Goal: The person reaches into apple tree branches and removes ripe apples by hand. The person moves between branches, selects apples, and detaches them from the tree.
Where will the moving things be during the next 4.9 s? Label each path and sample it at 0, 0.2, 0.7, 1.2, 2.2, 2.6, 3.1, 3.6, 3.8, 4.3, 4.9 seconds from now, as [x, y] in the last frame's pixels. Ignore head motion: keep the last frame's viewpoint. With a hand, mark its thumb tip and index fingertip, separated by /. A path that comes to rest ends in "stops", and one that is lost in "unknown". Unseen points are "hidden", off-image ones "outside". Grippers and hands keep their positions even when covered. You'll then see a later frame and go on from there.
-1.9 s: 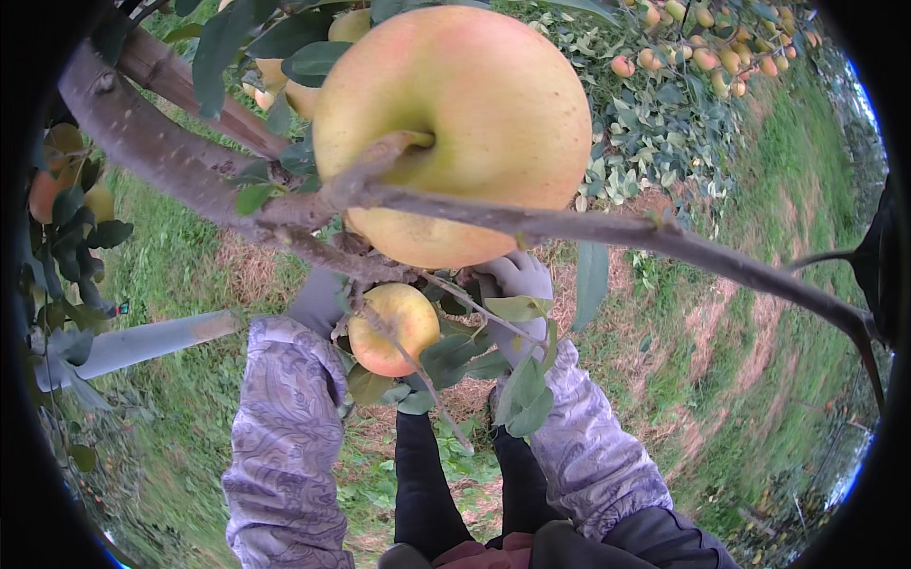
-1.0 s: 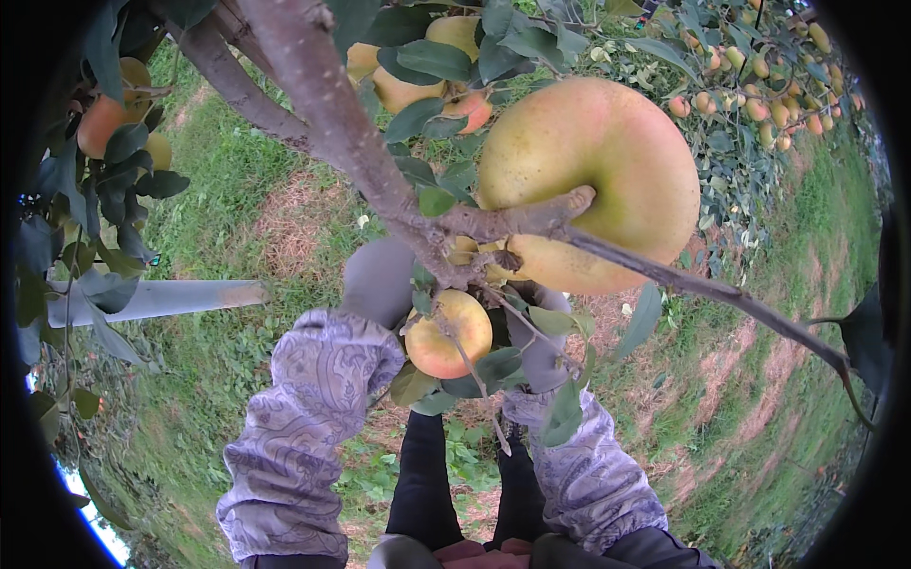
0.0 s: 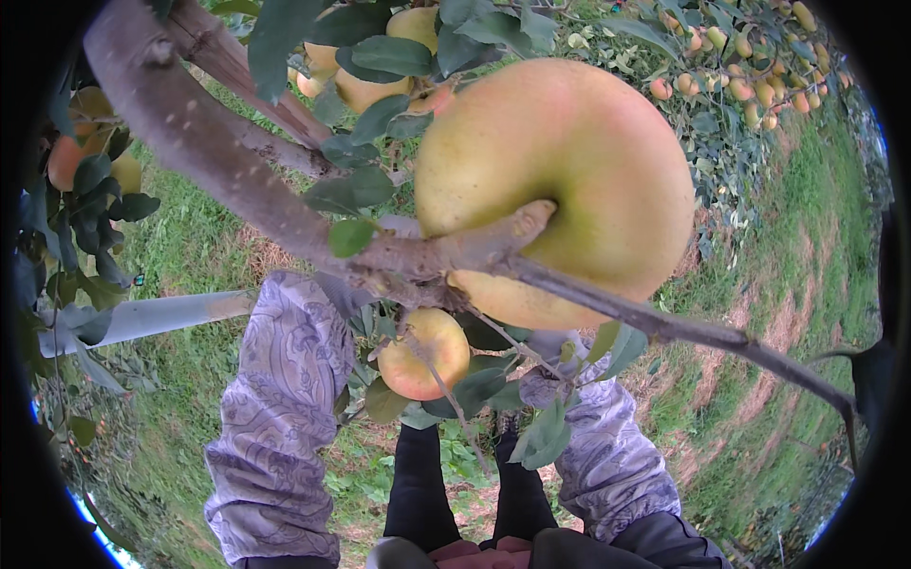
small bunch of green leaves: hidden hidden hidden hidden hidden hidden hidden hidden [578, 297] [565, 349] [483, 328]
left hand: [419, 244]/[418, 230] [424, 246]/[421, 233] [424, 256]/[421, 248] [464, 259]/[466, 255] [467, 202]/[470, 188] [510, 182]/[512, 162] [432, 253]/[448, 228] [433, 245]/[448, 219] [378, 240]/[402, 208] [425, 290]/[408, 279] [512, 435]/[507, 408]
right hand: [482, 307]/[487, 251] [477, 308]/[497, 260] [489, 308]/[498, 270] [474, 305]/[493, 269] [551, 245]/[562, 225] [499, 231]/[502, 208] [516, 261]/[515, 252] [537, 314]/[541, 297] [576, 303]/[573, 284] [566, 341]/[553, 326] [511, 336]/[494, 287]

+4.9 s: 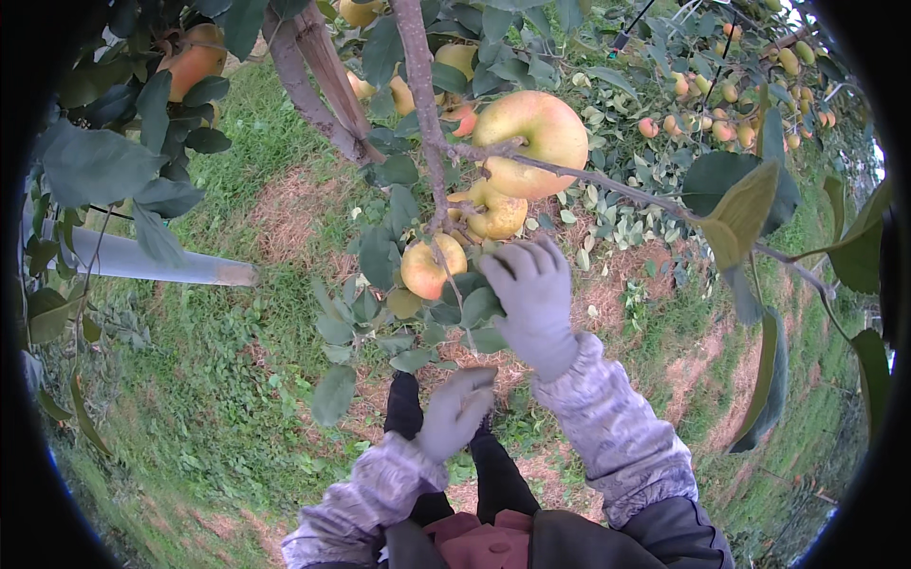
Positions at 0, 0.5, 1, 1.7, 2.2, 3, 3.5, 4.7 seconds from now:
thin leafy apple twig: hidden hidden hidden hidden hidden [404, 311] [431, 326] [458, 327]
small bunch of green leaves: [481, 292] [520, 303] [539, 373] hidden hidden hidden hidden hidden
left hand: [494, 396]/[492, 370] [489, 272]/[511, 255] [473, 259]/[491, 252] [368, 322]/[347, 276] [366, 306]/[359, 271] [405, 302]/[403, 294] [431, 294]/[424, 293] [383, 241]/[373, 227]
right hand: [502, 303]/[495, 257] [511, 302]/[515, 288] [537, 377]/[544, 361] [469, 290]/[483, 260] [449, 247]/[448, 238] [392, 340]/[388, 319] [423, 335]/[413, 341] [462, 349]/[438, 353]

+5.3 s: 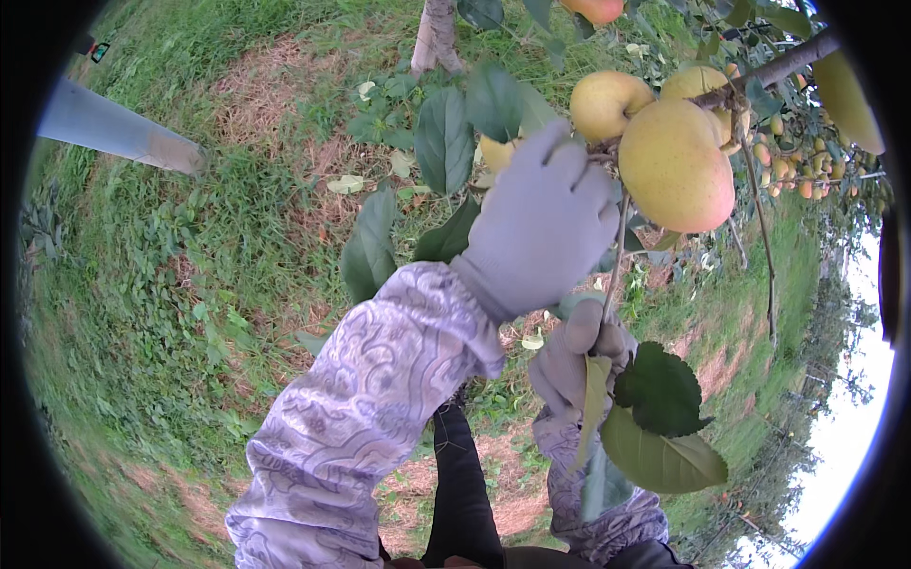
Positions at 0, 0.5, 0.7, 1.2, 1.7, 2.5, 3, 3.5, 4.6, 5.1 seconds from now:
thin leafy apple twig: [613, 277] [559, 245] [542, 228] [506, 202] [504, 186] [535, 202] [544, 208] [557, 210] [562, 210] [536, 204]
handful of green apple leaves: hidden hidden hidden [632, 182] [601, 215] [625, 242] [619, 252] [615, 254] [623, 275] [532, 233]
left hand: [585, 216]/[596, 197] [573, 248]/[578, 220] [540, 228]/[560, 196] [494, 212]/[500, 191] [479, 211]/[478, 198] [499, 223]/[506, 195] [508, 241]/[507, 204] [526, 230]/[516, 204] [524, 227]/[507, 222] [496, 222]/[485, 212]
right hand: [618, 330]/[571, 338] [644, 283]/[638, 257] [645, 207]/[645, 178] [603, 185]/[598, 172] [561, 170]/[551, 165] [571, 219]/[578, 229] [583, 217]/[583, 208] [578, 190]/[582, 189] [602, 181]/[634, 170] [539, 143]/[529, 140]

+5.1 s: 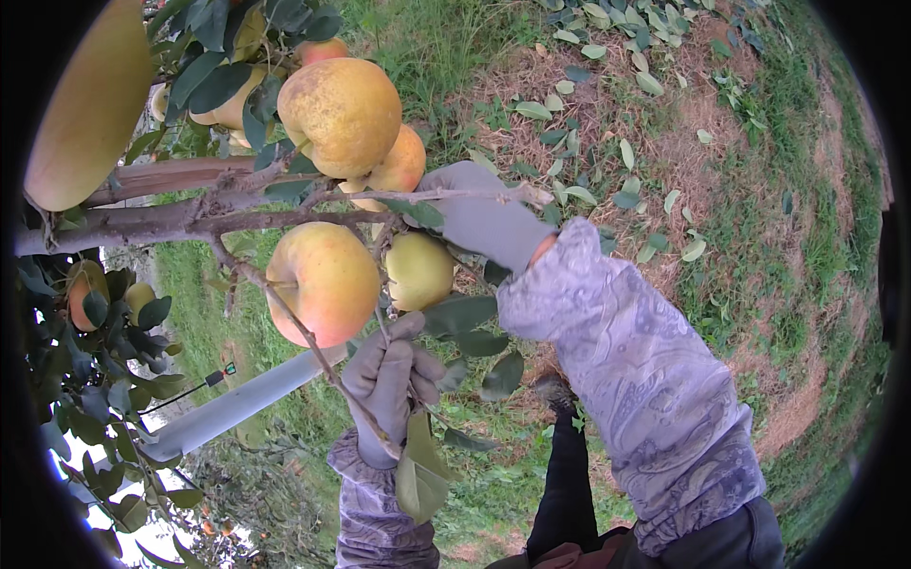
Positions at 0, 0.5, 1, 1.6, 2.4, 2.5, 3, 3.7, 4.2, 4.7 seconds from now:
thin leafy apple twig: [384, 330] [380, 347] [366, 329] [367, 322] [368, 327] [370, 331] [350, 369] stops
handful of green apple leaves: [498, 256] [504, 251] [495, 267] [508, 269] [477, 320] [487, 337] hidden hidden hidden hidden
left hand: [398, 343]/[412, 320] [386, 368]/[401, 341] [368, 361]/[376, 328] [368, 360]/[375, 325] [370, 363]/[374, 328] [374, 364]/[379, 327] [336, 327]/[335, 297] [384, 229]/[387, 223] [385, 214]/[388, 185] [443, 260]/[439, 245]
right hand: [415, 214]/[421, 207] [463, 207]/[469, 173] [490, 277]/[488, 247] [455, 265]/[452, 244] [481, 291]/[479, 268] [485, 283]/[483, 243] [491, 366]/[485, 329] [439, 295]/[445, 271] [463, 282]/[476, 265] [489, 315]/[486, 266]

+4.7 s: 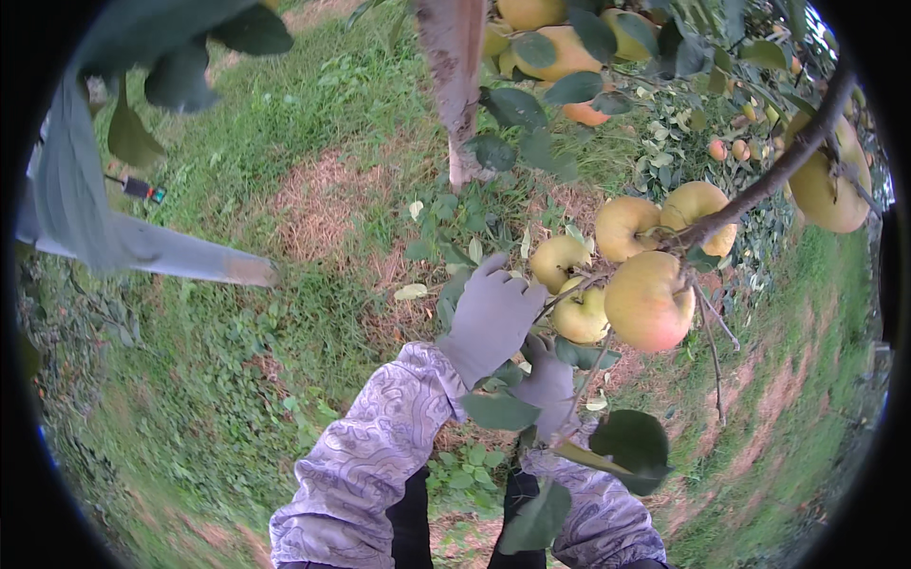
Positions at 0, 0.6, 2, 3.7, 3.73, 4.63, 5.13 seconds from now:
left hand: [533, 307]/[537, 294] [560, 342]/[559, 333] [487, 285]/[487, 282] [504, 335]/[492, 326] [499, 334]/[490, 329] [485, 357]/[484, 353] [466, 348]/[464, 326]
right hand: [503, 365]/[525, 328] [541, 387]/[542, 368] [497, 413]/[493, 413] [493, 379]/[484, 387] [491, 379]/[482, 388] [503, 385]/[503, 384] [507, 391]/[507, 390]

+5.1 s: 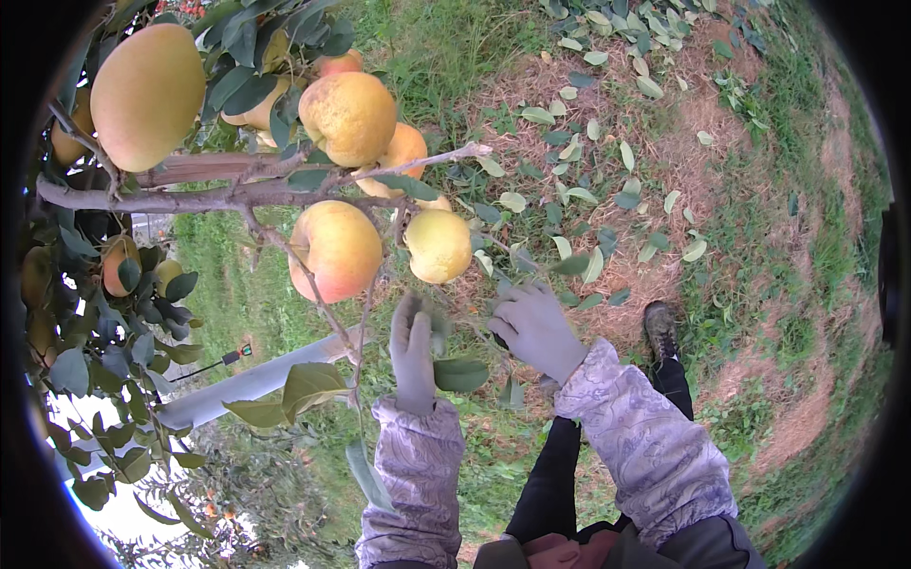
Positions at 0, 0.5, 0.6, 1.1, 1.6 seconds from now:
left hand: [423, 314]/[423, 295] [471, 316]/[473, 305] [464, 322]/[459, 309] [422, 332]/[397, 322] [455, 458]/[452, 443]
right hand: [488, 325]/[498, 322] [550, 355]/[547, 348] [578, 360]/[580, 361] [712, 375]/[713, 376] [717, 289]/[712, 282]

